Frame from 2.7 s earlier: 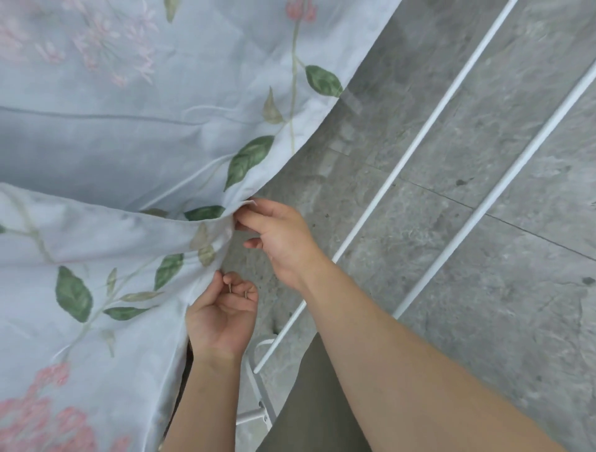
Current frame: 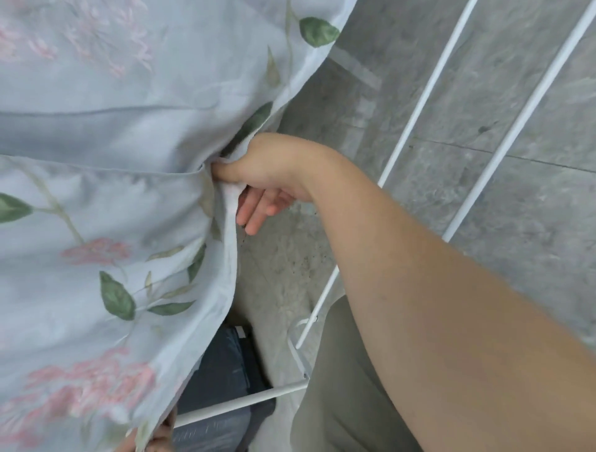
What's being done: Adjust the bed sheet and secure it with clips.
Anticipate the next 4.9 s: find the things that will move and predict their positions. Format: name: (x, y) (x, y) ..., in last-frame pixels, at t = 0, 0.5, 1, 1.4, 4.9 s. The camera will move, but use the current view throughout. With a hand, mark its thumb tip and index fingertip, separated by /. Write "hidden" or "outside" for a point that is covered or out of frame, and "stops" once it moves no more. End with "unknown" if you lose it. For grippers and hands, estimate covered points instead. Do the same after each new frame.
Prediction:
pale blue floral bed sheet: hidden hidden hidden (128, 224) (138, 153)

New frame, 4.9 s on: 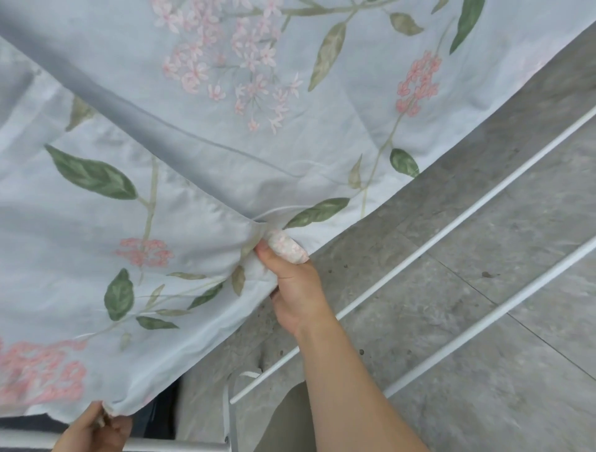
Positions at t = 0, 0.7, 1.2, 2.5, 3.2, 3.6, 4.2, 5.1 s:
pale blue floral bed sheet: (214, 168) hidden hidden (201, 144) (247, 132) (267, 85) (351, 51) outside

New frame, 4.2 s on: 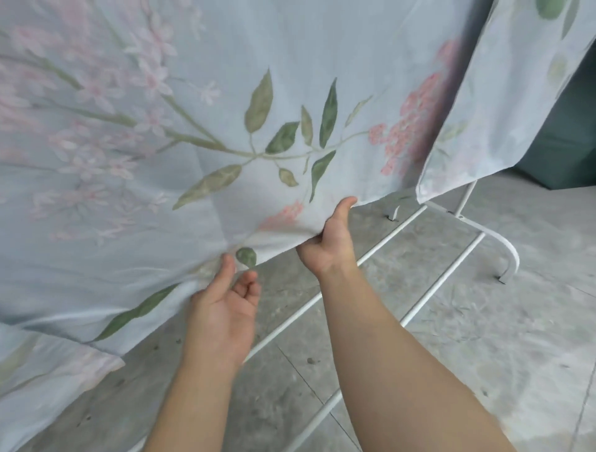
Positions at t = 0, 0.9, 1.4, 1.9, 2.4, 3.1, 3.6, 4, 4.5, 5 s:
pale blue floral bed sheet: (242, 158) (245, 91) (249, 88) (243, 84) (254, 80) (251, 64) (255, 66) (250, 64) (252, 68) (273, 54)
left hand: (233, 258)/(232, 256) (278, 222)/(279, 215) (319, 212)/(323, 209) (300, 212)/(300, 207) (367, 193)/(365, 192) (360, 193)/(360, 197) (362, 193)/(362, 193) (357, 189)/(355, 189) (353, 185)/(348, 187) (360, 181)/(374, 203)
right hand: (350, 189)/(308, 188) (366, 169)/(328, 170) (389, 175)/(355, 171) (403, 171)/(380, 163) (419, 187)/(416, 168) (457, 154)/(426, 149) (450, 155)/(418, 159) (447, 159)/(412, 156) (420, 171)/(417, 159) (449, 203)/(430, 209)

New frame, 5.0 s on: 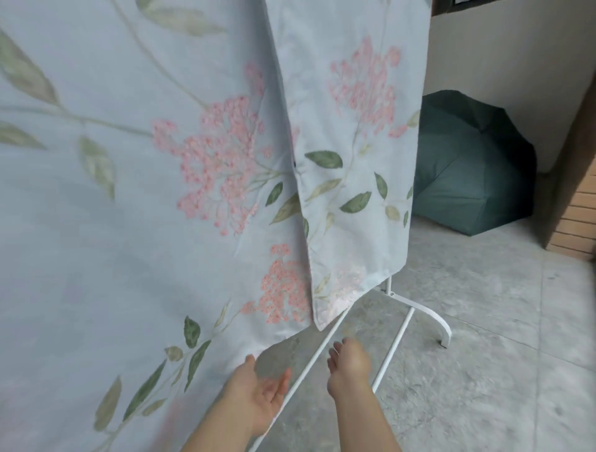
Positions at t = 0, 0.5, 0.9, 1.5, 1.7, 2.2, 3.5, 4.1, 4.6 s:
pale blue floral bed sheet: (196, 196) (191, 53) (191, 53) (191, 53) (191, 53) (191, 53) (191, 53) (191, 53) outside
left hand: (256, 352)/(275, 364) (378, 126)/(375, 149) outside outside outside outside outside outside outside
right hand: (342, 343)/(333, 343) (442, 70)/(436, 77) outside outside outside outside outside outside outside

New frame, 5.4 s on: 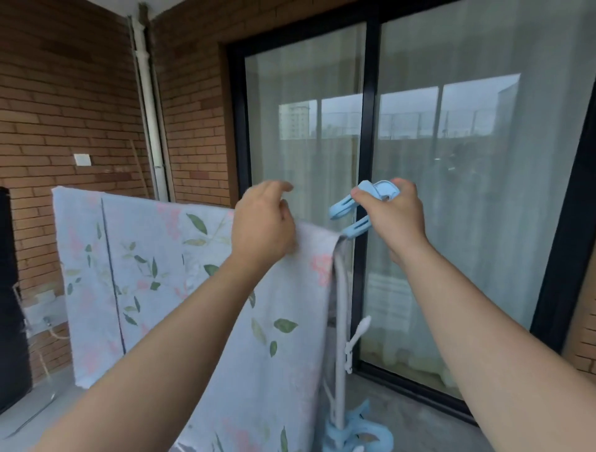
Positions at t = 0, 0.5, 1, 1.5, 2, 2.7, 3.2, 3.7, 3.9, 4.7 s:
pale blue floral bed sheet: (186, 298) (213, 305) (207, 300) (215, 300) (217, 310) (192, 310) stops
large blue plastic clip: (363, 205) (293, 164) (271, 174) (242, 173) (240, 202) (239, 199) (239, 199) (239, 199) (239, 199) hidden
large blue plastic clip: (359, 433) (359, 433) (359, 433) (359, 433) (359, 433) (359, 433) (359, 433) (372, 427) (407, 413) (436, 310)
left hand: (277, 202)/(286, 188) (193, 200)/(184, 213) (182, 200)/(182, 203) (214, 193)/(215, 210) (213, 192)/(216, 212) (290, 277)/(281, 263) (365, 326)/(354, 305) (396, 344)/(393, 330) (443, 364)/(448, 354) (416, 289)/(426, 300)
right hand: (354, 189)/(382, 183) (275, 154)/(308, 124) (251, 159)/(289, 146) (214, 137)/(247, 146) (210, 175)/(247, 181) (362, 377)/(357, 378) outside/(376, 392) (392, 440)/(395, 410) (401, 428)/(407, 402) (438, 297)/(443, 303)

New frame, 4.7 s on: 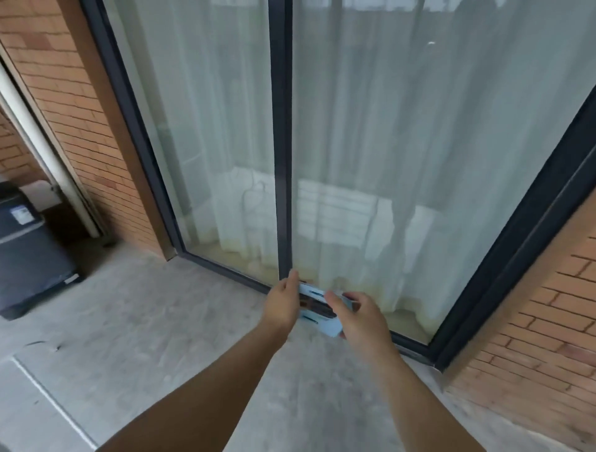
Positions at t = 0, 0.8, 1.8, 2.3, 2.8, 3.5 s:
large blue plastic clip: (321, 309) (183, 199) (1, 145) outside outside outside
left hand: (295, 271)/(309, 290) (175, 186)/(165, 193) (11, 146)/outside outside outside outside
right hand: (324, 291)/(337, 295) (182, 173)/(185, 186) outside outside outside outside

